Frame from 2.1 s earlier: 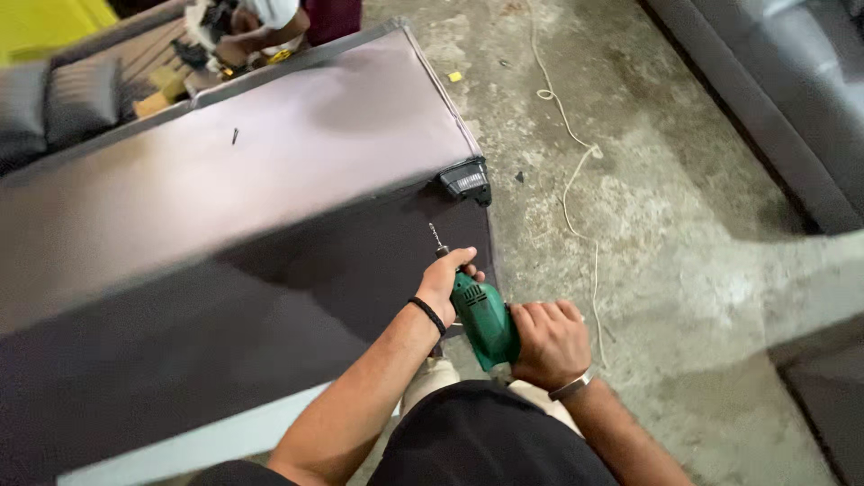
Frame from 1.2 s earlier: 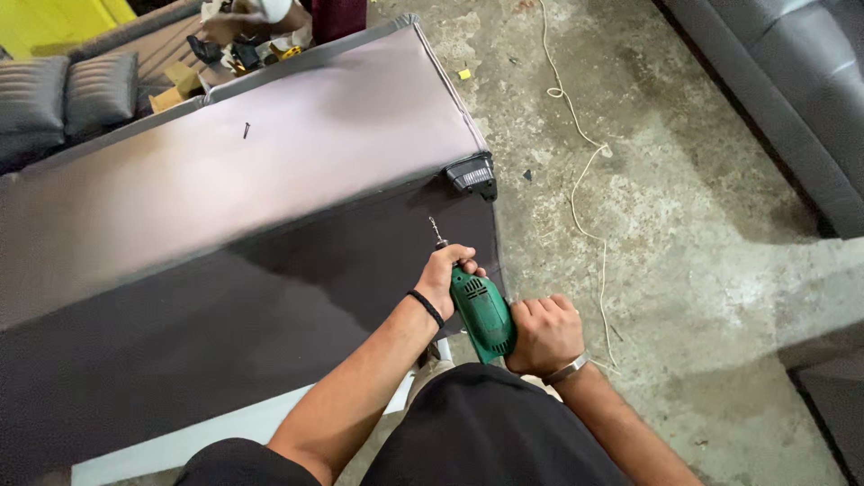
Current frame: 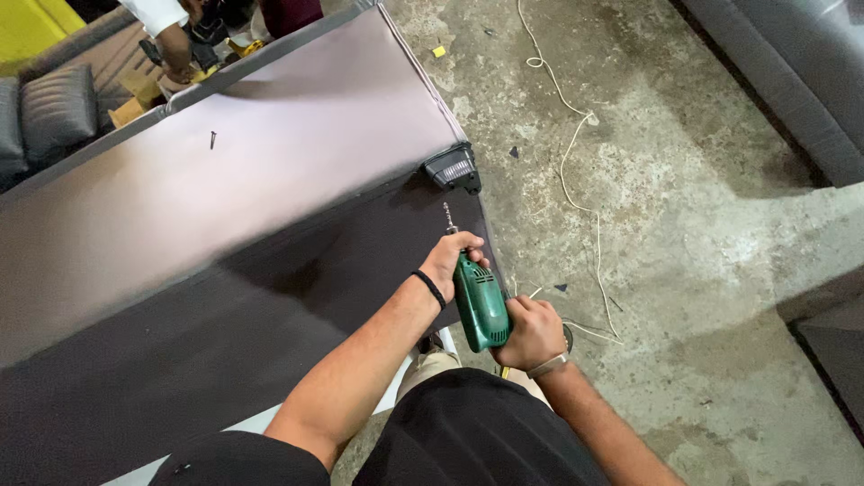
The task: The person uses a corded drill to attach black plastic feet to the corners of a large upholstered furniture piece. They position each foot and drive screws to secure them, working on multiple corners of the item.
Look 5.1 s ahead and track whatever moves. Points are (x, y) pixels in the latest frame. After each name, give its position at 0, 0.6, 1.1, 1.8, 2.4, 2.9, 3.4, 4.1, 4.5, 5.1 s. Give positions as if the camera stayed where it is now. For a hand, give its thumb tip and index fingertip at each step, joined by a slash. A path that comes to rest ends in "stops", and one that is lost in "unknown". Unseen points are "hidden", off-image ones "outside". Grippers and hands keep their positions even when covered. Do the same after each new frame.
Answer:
green corded drill: (479, 300) (488, 286) (489, 280) (482, 268) (471, 263) (475, 261) (483, 261) (503, 294) (502, 308) (500, 315)
metal drill bit: (447, 213) (455, 207) (454, 202) (448, 196) (437, 192) (440, 189) (452, 192) (469, 204) (467, 219) (457, 214)
left hand: (480, 240)/(473, 248) (485, 226)/(479, 235) (485, 219)/(481, 228) (475, 209)/(473, 218) (471, 207)/(465, 218) (472, 205)/(464, 214) (476, 206)/(471, 215) (470, 212)/(490, 225) (458, 210)/(472, 223) (493, 237)/(487, 255)
right hand: (494, 337)/(507, 317) (502, 324)/(507, 287) (496, 320)/(503, 290) (488, 304)/(495, 281) (479, 297)/(485, 273) (483, 298)/(488, 275) (486, 294)/(493, 273) (513, 326)/(521, 293) (515, 343)/(526, 305) (524, 340)/(522, 298)

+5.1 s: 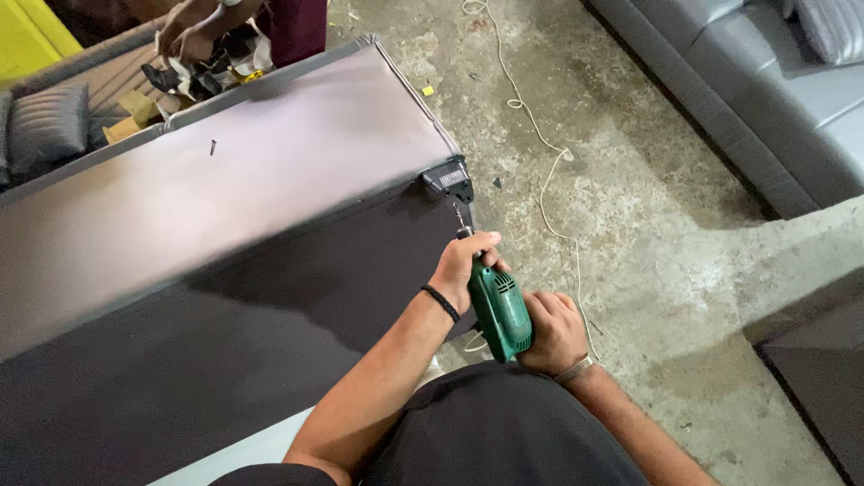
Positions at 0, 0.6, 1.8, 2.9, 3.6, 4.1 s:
left hand: (493, 234)/(487, 252) (476, 220)/(484, 233) (449, 203)/(463, 217) (441, 207)/(473, 214) (461, 211)/(487, 241) (506, 245)/(503, 257)

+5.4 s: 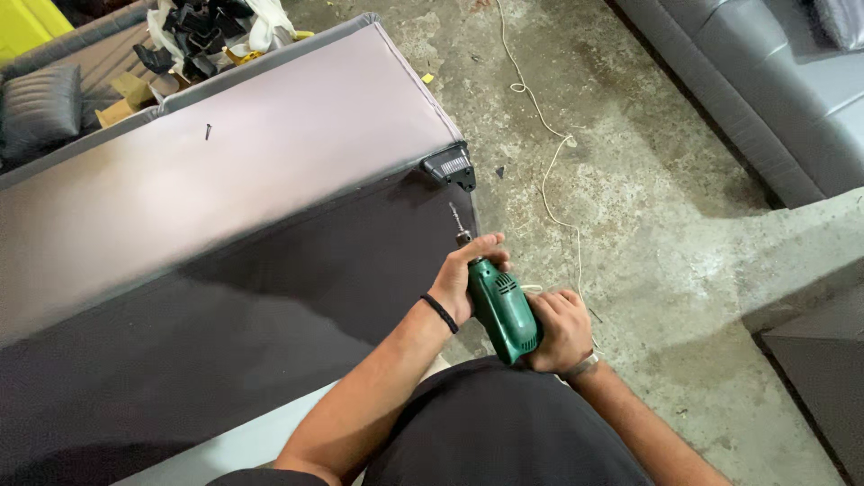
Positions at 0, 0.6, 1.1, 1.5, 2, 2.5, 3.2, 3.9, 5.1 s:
green corded drill: (502, 309) (492, 316) (506, 312) (510, 290) (499, 267) (495, 262) (493, 261) (488, 263) (429, 364)
metal drill bit: (456, 217) (441, 231) (461, 226) (471, 213) (468, 197) (462, 199) (459, 198) (458, 197) hidden
left hand: (494, 240)/(498, 243) (482, 256)/(477, 265) (498, 256)/(498, 268) (505, 232)/(502, 241) (492, 214)/(491, 221) (484, 214)/(484, 219) (484, 214)/(480, 216) (486, 216)/(483, 220) (318, 336)/(337, 336)
right hand: (519, 340)/(523, 296) (523, 339)/(520, 311) (525, 343)/(531, 321) (518, 328)/(520, 296) (505, 302)/(511, 280) (501, 297)/(507, 275) (503, 289)/(504, 270) (500, 296)/(501, 275) (468, 378)/(440, 348)

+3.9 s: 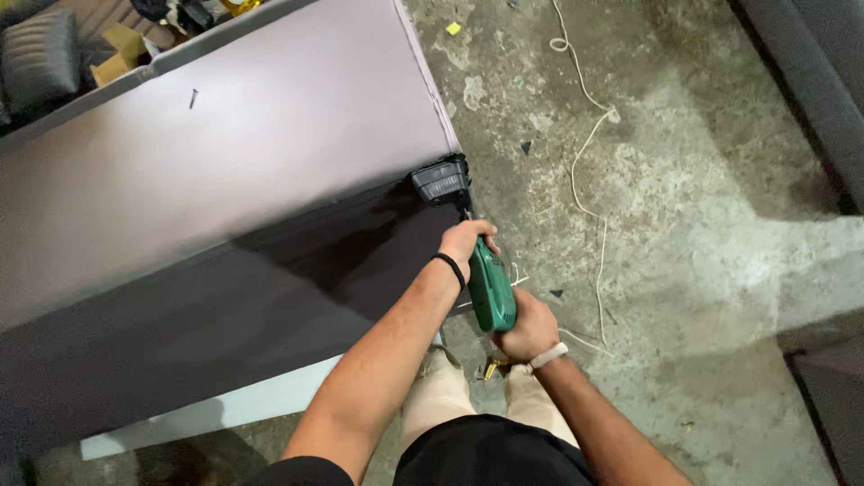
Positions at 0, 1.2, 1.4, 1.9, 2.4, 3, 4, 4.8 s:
green corded drill: (490, 286) (402, 407) (361, 450) outside outside outside outside (53, 464)
metal drill bit: (463, 207) hidden hidden outside outside outside outside hidden
left hand: (495, 229)/(491, 235) (292, 361)/(310, 363) (234, 412)/(259, 412) outside outside outside outside outside
right hand: (498, 327)/(503, 301) (442, 430)/(415, 393) (406, 456)/(376, 426) (381, 477)/(334, 463) outside outside outside (104, 473)/(74, 429)

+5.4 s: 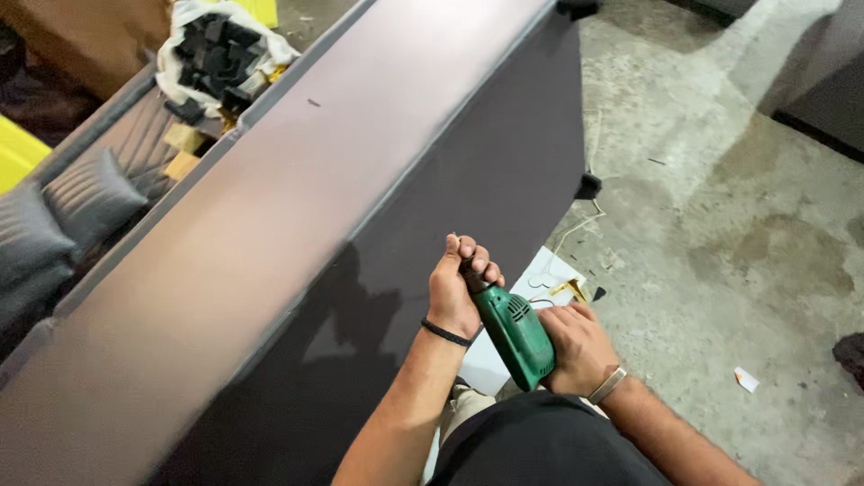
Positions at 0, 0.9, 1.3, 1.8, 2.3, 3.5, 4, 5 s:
green corded drill: (513, 333) (502, 352) (502, 384) (497, 391) (513, 399) outside (612, 485) outside
metal drill bit: hidden (421, 285) (393, 364) (383, 426) (414, 467) (437, 407) (555, 350) (586, 356)
left hand: (447, 233)/(467, 256) (454, 281)/(462, 291) (443, 360)/(452, 364) (432, 398)/(442, 404) (456, 430)/(469, 428) (483, 431)/(482, 446) (615, 411)/(607, 418) (632, 405)/(637, 408)
right hand: (536, 363)/(530, 318) (529, 377)/(513, 340) (527, 390)/(506, 360) (518, 371)/(499, 366) (526, 370)/(508, 367) outside/(541, 478) outside/(610, 470) outside/(648, 481)

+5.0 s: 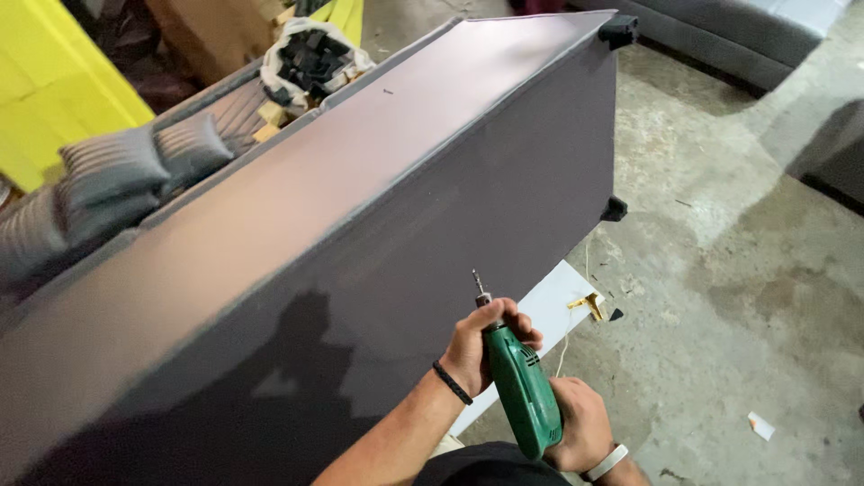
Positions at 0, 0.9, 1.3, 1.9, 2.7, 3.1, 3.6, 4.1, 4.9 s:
green corded drill: (521, 386) (464, 375) (512, 387) (537, 375) (602, 299) (542, 294) (426, 297) (399, 267) (421, 255)
metal drill bit: (478, 281) (450, 249) hidden hidden hidden hidden hidden hidden hidden
white power cord: (563, 351) hidden hidden hidden (759, 306) (861, 151) (470, 141) (489, 117) (489, 117)
left hand: (495, 299)/(504, 309) (447, 245)/(461, 266) (449, 274)/(462, 278) (545, 330)/(565, 336) (570, 251)/(591, 254) (513, 244)/(533, 246) (394, 257)/(420, 255) (371, 229)/(394, 229) (382, 204)/(412, 224)
right hand: (531, 433)/(535, 397) (473, 417)/(489, 372) (505, 419)/(521, 389) (546, 420)/(566, 369) (839, 262)/(833, 270) (765, 80)/(811, 2) (491, 251)/(470, 219) (506, 230)/(489, 202) (431, 293)/(433, 264)

